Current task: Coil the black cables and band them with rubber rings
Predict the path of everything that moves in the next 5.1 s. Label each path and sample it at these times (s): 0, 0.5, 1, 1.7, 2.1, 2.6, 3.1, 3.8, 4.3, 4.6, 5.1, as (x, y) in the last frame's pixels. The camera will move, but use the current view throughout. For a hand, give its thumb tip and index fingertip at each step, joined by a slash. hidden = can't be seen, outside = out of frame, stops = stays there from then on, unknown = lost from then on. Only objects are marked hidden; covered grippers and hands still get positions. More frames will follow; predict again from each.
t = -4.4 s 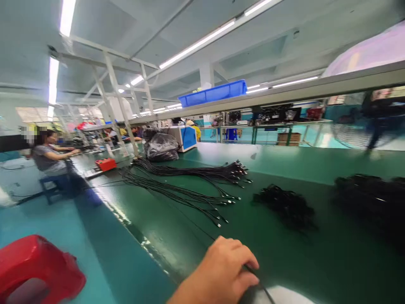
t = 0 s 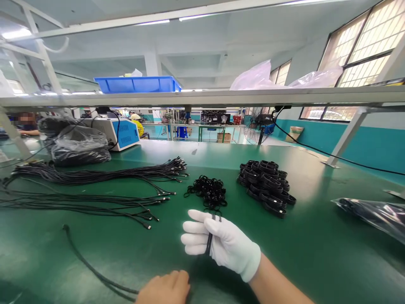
black cable: (209, 242) (201, 273) (201, 246) (194, 257) (196, 256) (189, 281) (194, 278) (204, 281) (204, 291) (202, 291) (180, 297)
right hand: (211, 223)/(201, 221) (200, 284)/(169, 292) (196, 228)/(187, 223) (195, 239)/(187, 239) (182, 249)/(178, 241) (176, 276)/(167, 289) (190, 287)/outside (197, 297)/(183, 299) outside outside unknown

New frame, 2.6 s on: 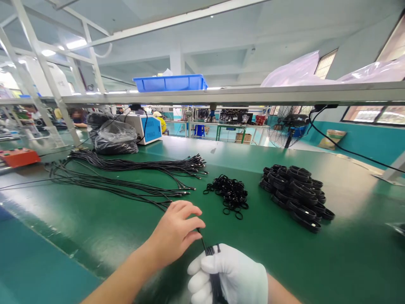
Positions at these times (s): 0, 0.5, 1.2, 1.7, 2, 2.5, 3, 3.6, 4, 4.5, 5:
black cable: (214, 270) (220, 268) (231, 274) (233, 282) (232, 281) (210, 281) (211, 258) (213, 260) (209, 262) (213, 256) (216, 254)
left hand: (200, 235)/(206, 236) (210, 258)/(209, 251) (218, 273)/(219, 270) (213, 276)/(226, 265) (218, 270)/(236, 265) (203, 261)/(222, 267) (201, 251)/(218, 252) (203, 248)/(208, 244) (195, 253)/(213, 252) (195, 249)/(205, 239) (210, 273)/(216, 262)
right hand: (202, 262)/(192, 272) (217, 275)/(198, 287) (226, 286)/(210, 284) (223, 298)/(208, 294) (225, 302)/(209, 291) unknown

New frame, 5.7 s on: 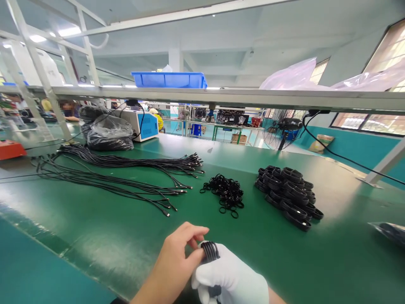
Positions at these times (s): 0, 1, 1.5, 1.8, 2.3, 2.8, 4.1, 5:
black cable: (211, 260) (227, 245) (225, 232) (217, 235) (216, 244) (215, 246) (228, 241) (212, 240)
black rubber ring: hidden hidden (211, 242) (209, 243) (207, 245) (212, 260) hidden hidden
left hand: (197, 247)/(208, 239) (226, 208)/(224, 207) (215, 234)/(208, 248) unknown
right hand: (200, 279)/(197, 283) (218, 242)/(209, 237) (216, 240)/(221, 233) (210, 245)/(215, 236) (201, 262)/(200, 229) (205, 265)/(203, 230) (228, 263)/(211, 230) (210, 255)/(202, 234)

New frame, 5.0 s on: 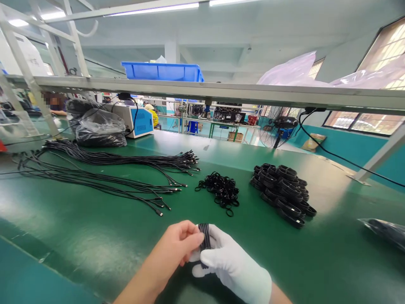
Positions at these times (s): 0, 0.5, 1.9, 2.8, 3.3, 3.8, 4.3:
left hand: (203, 233)/(198, 242) (196, 234)/(197, 241) (190, 233)/(203, 230) (187, 234)/(201, 232) (188, 232)/(200, 230) (192, 226)/(199, 223) (195, 227)/(198, 221)
right hand: (202, 259)/(194, 236) (201, 262)/(192, 239) (193, 281)/(189, 238) (196, 266)/(189, 239) (194, 270)/(190, 239) (208, 234)/(194, 234) (196, 248)/(192, 235)

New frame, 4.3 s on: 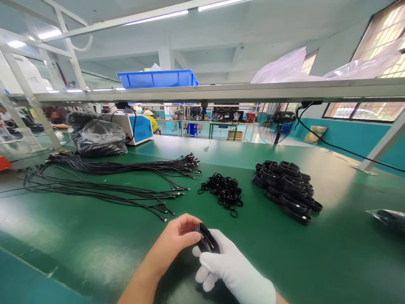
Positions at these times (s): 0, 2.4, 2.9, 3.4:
black cable: hidden (121, 209) (111, 237) (180, 265)
left hand: (200, 232)/(203, 225) (142, 208)/(140, 202) (126, 235)/(128, 228) (166, 259)/(176, 266)

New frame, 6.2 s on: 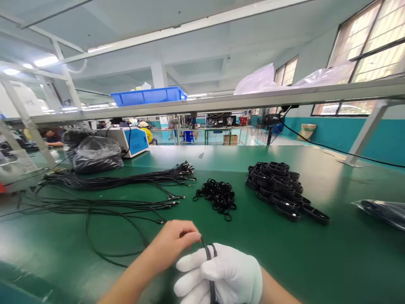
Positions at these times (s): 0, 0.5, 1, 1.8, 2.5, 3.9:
black cable: (209, 260) (217, 242) (207, 265) (209, 252) (204, 268) (204, 280)
right hand: (210, 272)/(183, 265) (216, 227)/(208, 223) (202, 269)/(184, 262) (202, 237)/(194, 227) (203, 255)/(197, 253) (201, 289)/(182, 302)

